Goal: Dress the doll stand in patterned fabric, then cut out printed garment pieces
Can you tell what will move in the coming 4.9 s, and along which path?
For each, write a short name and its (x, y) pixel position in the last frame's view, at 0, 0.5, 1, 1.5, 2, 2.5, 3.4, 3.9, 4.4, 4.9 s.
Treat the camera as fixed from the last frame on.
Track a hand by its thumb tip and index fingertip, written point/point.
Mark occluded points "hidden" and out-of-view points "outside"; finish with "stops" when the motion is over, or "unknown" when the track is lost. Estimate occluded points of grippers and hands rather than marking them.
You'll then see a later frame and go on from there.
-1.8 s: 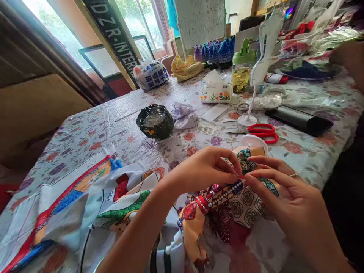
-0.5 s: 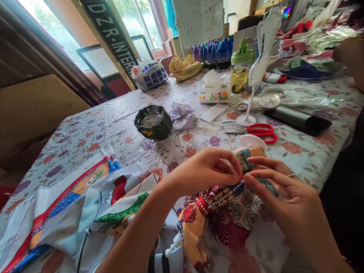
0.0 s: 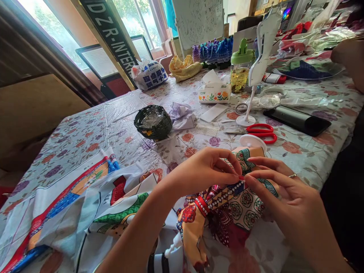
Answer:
doll stand in patterned orange and red dress: (225, 199) (225, 199) (224, 199) (225, 199) (224, 199) (225, 200) (224, 206) (228, 205) (234, 209) (229, 210)
left hand: (243, 183)/(242, 179) (243, 183)/(242, 179) (247, 188)/(242, 179) (246, 187)/(242, 178) (247, 189)/(243, 178) (256, 187)/(245, 178) (261, 186)/(250, 178) (226, 207)/(219, 191) (237, 209)/(222, 197) (193, 211)/(185, 203)
right hand: (248, 181)/(247, 180) (249, 181)/(247, 179) (249, 181)/(248, 180) (259, 175)/(246, 176) (249, 176)/(245, 182) (252, 176)/(247, 181) (239, 190)/(236, 184) (241, 186)/(237, 187) (241, 189)/(234, 184) (238, 196)/(231, 189)

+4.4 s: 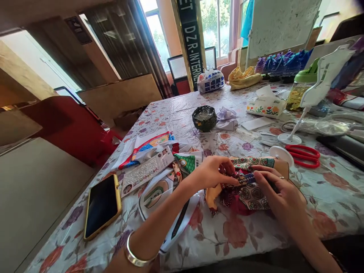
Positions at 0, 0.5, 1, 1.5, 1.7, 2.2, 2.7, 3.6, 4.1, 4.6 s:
doll stand in patterned orange and red dress: (242, 186) (238, 187) (239, 187) (237, 185) (248, 189) (248, 189) (248, 189) (248, 189) (244, 176) (242, 180)
pearl sticker sheet packet: (148, 171) (148, 171) (149, 170) (161, 140) (197, 133) (259, 133) (272, 131) hidden hidden (360, 98)
left hand: (244, 185)/(236, 177) (214, 171)/(211, 167) (141, 165)/(140, 167) (148, 151)/(136, 152) (187, 145)/(174, 148) (247, 155)/(242, 156) (256, 152)/(250, 153) (231, 157)/(228, 154) (227, 167)/(226, 162) (215, 169)/(216, 163)
right hand: (253, 176)/(249, 176) (248, 180)/(246, 179) (248, 180)/(245, 178) (250, 177)/(249, 173) (256, 169)/(246, 160) (282, 166)/(271, 155) (292, 161)/(281, 154) unknown

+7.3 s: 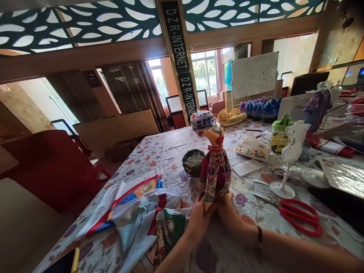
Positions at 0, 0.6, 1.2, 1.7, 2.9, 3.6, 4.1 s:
doll stand in patterned orange and red dress: (216, 165) (197, 176) (216, 173) (214, 174) (216, 178) (227, 182) (228, 177)
left hand: (215, 203)/(216, 192) (212, 206)/(214, 195) (216, 205)/(217, 199) (202, 210)/(202, 194) (208, 166)/(209, 164) (217, 168)/(216, 166) (218, 156)/(219, 155)
right hand: (212, 192)/(212, 190) (214, 202)/(213, 194) (215, 202)/(216, 193) (227, 207)/(241, 203) (203, 164)/(208, 156) (226, 161)/(217, 153) (230, 156)/(219, 144)

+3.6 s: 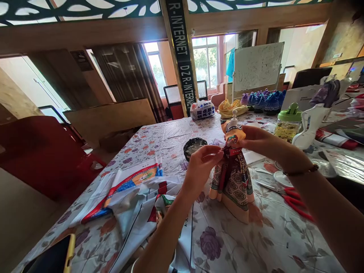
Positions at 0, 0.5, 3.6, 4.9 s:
doll stand in patterned orange and red dress: (233, 168) (234, 164) (230, 159) (234, 159)
left hand: (225, 153)/(223, 151) (225, 141)/(226, 140) (223, 138)/(227, 137) (226, 138)/(231, 135)
right hand: (237, 145)/(225, 137) (240, 140)/(228, 128) unknown

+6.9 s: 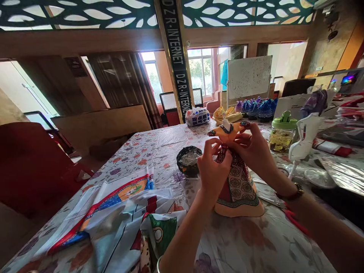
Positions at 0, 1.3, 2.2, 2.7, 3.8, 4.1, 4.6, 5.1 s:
left hand: (228, 152)/(223, 144) (220, 147)/(224, 146) (221, 147)/(226, 146) (220, 146)/(213, 140) (228, 150)/(217, 137) stops
right hand: (225, 145)/(238, 133) (229, 141)/(227, 136) (227, 147)/(233, 135) (227, 146)/(229, 136) (229, 146)/(235, 139) (229, 148)/(236, 140) (229, 147)/(230, 141) (228, 146)/(230, 143)

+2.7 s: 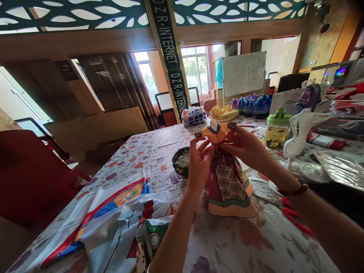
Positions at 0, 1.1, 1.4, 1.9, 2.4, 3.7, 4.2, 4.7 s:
left hand: (214, 147)/(206, 140) (222, 150)/(210, 138) (223, 149)/(211, 139) (221, 148)/(208, 138) (221, 148)/(209, 139) (218, 151)/(210, 141) (221, 151)/(211, 141) (223, 149)/(211, 141)
right hand: (221, 147)/(223, 136) (223, 147)/(228, 139) (222, 148)/(229, 140) (222, 147)/(224, 141) (221, 146)/(223, 143) (224, 147)/(216, 147) unknown

